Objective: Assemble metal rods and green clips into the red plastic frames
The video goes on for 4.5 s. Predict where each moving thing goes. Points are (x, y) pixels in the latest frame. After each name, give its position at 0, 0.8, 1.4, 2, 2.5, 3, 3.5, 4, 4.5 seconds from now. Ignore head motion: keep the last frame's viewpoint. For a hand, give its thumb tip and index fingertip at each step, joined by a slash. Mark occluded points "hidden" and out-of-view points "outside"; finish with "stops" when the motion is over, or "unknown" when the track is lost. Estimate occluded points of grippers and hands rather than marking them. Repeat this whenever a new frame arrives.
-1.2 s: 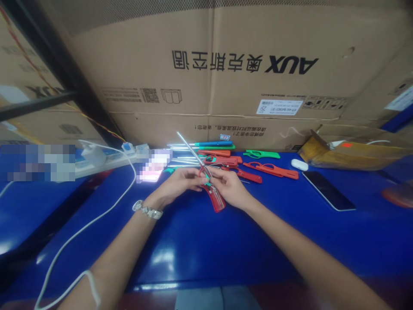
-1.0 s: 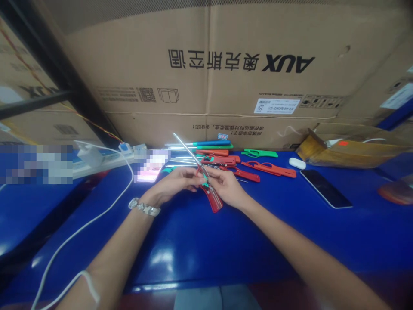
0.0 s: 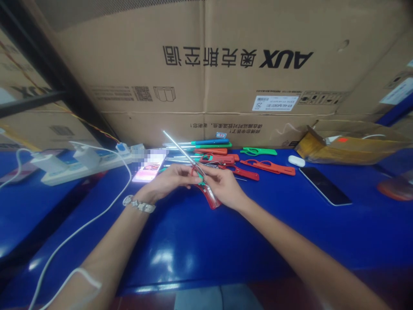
red lighter frame with green trigger: (207, 190) (210, 190) (203, 184) (198, 175) (199, 172) (200, 175) (199, 173) (198, 169) (199, 167)
silver metal rod: (179, 148) (193, 149) (214, 145) (213, 140) (208, 134) (214, 136) (215, 135) (219, 133) (225, 163)
left hand: (203, 183)/(198, 182) (206, 177)/(202, 173) (209, 168)/(208, 173) (203, 170)/(202, 176) (201, 168)/(200, 175) (200, 169)/(199, 173) stops
right hand: (202, 177)/(194, 164) (203, 170)/(202, 162) (208, 168)/(216, 149) (205, 168)/(203, 166) (203, 169)/(201, 162) (204, 168)/(207, 167) (203, 167)/(204, 166) (206, 165)/(209, 174) (205, 165)/(205, 173)

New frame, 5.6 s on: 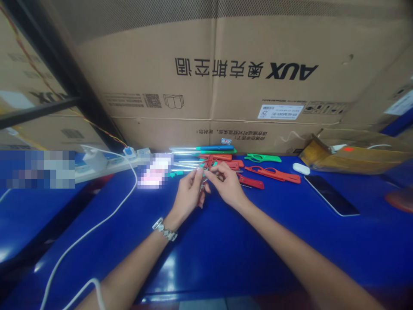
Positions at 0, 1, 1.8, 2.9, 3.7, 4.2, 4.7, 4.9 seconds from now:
red lighter frame with green trigger: (203, 184) (200, 182) (197, 182) (194, 180) (195, 181) stops
silver metal rod: (231, 174) (235, 157) (231, 147) (240, 154) (239, 154) (237, 155) (231, 145) (230, 144)
right hand: (206, 172)/(208, 174) (221, 162)/(222, 167) (218, 158)/(222, 163) (225, 159)/(222, 160) (216, 164)/(215, 164) (213, 168)/(211, 169) (206, 165)/(216, 161) (207, 163)/(214, 161)

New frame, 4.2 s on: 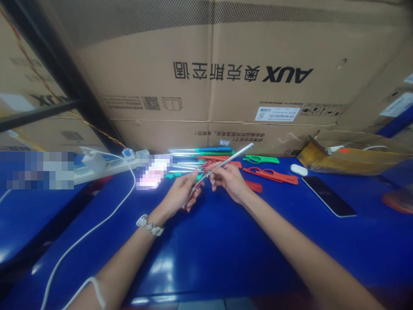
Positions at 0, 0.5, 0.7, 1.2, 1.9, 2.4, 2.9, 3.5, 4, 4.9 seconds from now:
red lighter frame with green trigger: (195, 185) (195, 184) (196, 184) (197, 182) (196, 183) (197, 182) (197, 181) (195, 189) (197, 190) (210, 204)
silver metal rod: (234, 157) (228, 147) (227, 145) (224, 144) (221, 149) (223, 149) (226, 152) (226, 152) (220, 149) (202, 151)
left hand: (201, 170)/(201, 184) (201, 171)/(201, 184) (205, 175)/(201, 183) (206, 175)/(202, 183) (208, 178)/(203, 183) (206, 180)/(202, 170) (202, 181)/(206, 179) (205, 181)/(198, 174) (211, 181)/(207, 183) (208, 171)/(206, 171)
right hand: (211, 169)/(209, 170) (204, 166)/(213, 163) (204, 165)/(212, 162) (202, 163)/(209, 160) (201, 165)/(205, 162) (202, 163)/(207, 163) (202, 163)/(209, 163) (204, 166)/(209, 165) (205, 168)/(209, 164) (202, 177)/(202, 169)

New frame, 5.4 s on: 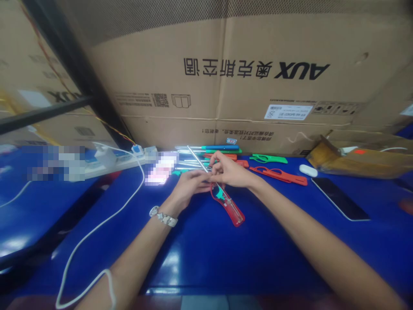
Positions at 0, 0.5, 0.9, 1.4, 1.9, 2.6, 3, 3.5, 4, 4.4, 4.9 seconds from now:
red lighter frame with green trigger: (227, 203) (218, 183) (217, 183) (224, 182) (222, 184) (240, 188) (233, 187) (225, 186) stops
silver metal rod: (197, 159) (192, 167) (192, 165) (188, 167) (190, 167) (199, 166) (195, 169) (193, 169) (193, 168) stops
red plastic cover half: (265, 186) (265, 186) (265, 186) (265, 186) (265, 186) (259, 181) (251, 169) (227, 179) (222, 180) (221, 184) (220, 185)
left hand: (212, 175)/(212, 176) (215, 173)/(210, 175) (216, 174)/(211, 175) (207, 169)/(203, 172) (207, 172)/(205, 174) (221, 174)/(218, 176) (212, 173)/(211, 176) (208, 173)/(208, 175) (209, 173)/(208, 174) (208, 173)/(207, 173) (209, 170)/(207, 175)
right hand: (207, 180)/(213, 166) (213, 181)/(210, 173) (213, 182)/(210, 174) (215, 183)/(214, 175) (226, 185)/(222, 176) (246, 182)/(245, 174) (243, 173)/(239, 165) (226, 184)/(224, 173) (225, 184)/(218, 171) (222, 193)/(215, 174) (221, 193)/(215, 176)

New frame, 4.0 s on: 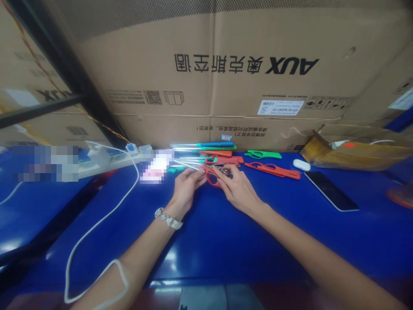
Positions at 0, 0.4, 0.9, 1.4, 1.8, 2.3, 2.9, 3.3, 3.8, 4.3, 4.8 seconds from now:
red lighter frame with green trigger: (217, 181) (217, 182) (217, 182) (217, 182) (219, 181) (220, 178) (219, 176) (213, 177) (211, 182) (203, 175) (157, 191)
silver metal rod: (187, 164) (187, 165) (186, 163) (185, 163) (186, 159) (176, 154) (180, 157) (168, 151) (178, 138) (228, 139) (183, 161)
red plastic cover half: (214, 175) (213, 177) (213, 179) (214, 179) (217, 177) (220, 175) (220, 173) (214, 175) (211, 180) (205, 173) (159, 188)
left hand: (204, 170)/(202, 170) (203, 169)/(201, 170) (203, 166)/(201, 171) (204, 166)/(202, 172) (208, 167)/(207, 170) (203, 162)/(206, 160) (204, 161)/(207, 162) (206, 163)/(206, 166) (203, 157)/(208, 166) (219, 169)/(214, 179) (169, 186)/(165, 193)
right hand: (219, 180)/(212, 167) (217, 188)/(209, 170) (216, 189)/(209, 172) (216, 188)/(210, 171) (217, 187)/(212, 171) (222, 183)/(220, 185) (220, 181)/(217, 178) (217, 184)/(213, 184) (210, 190)/(209, 194) (221, 173)/(223, 178) (189, 182)/(186, 175)

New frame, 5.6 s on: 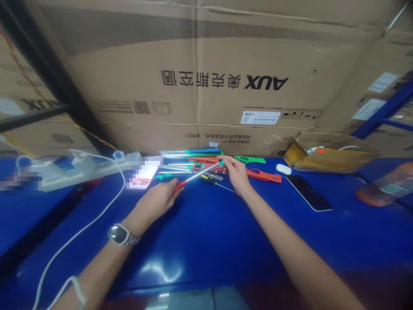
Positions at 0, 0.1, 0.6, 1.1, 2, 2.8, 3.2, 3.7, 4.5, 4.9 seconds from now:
red lighter frame with green trigger: (174, 189) (175, 190) (173, 193) (173, 193) (172, 192) (167, 197) (156, 202) (150, 201) stops
silver metal rod: (202, 172) (203, 173) (199, 177) (199, 177) (201, 175) (198, 179) (197, 181) (195, 180) (194, 184) (193, 184)
small green clip cap: (221, 163) (222, 163) (213, 168) (213, 172) (218, 166) (215, 170) (212, 173) (210, 174) stops
left hand: (182, 188)/(175, 194) (182, 190)/(175, 196) (180, 193)/(174, 200) (181, 193)/(176, 198) (185, 188)/(184, 190) (183, 191)/(180, 196) (183, 192)/(180, 196) (179, 192)/(178, 191) (176, 195)/(178, 193) (176, 194)/(176, 195)
right hand: (223, 157)/(217, 159) (222, 158)/(217, 159) (214, 165)/(214, 166) (213, 167)/(216, 169) (213, 169)/(213, 166) (211, 175)/(214, 172) (207, 173)/(215, 176) (211, 171)/(210, 172) (210, 183)/(216, 178) (207, 181)/(215, 177)

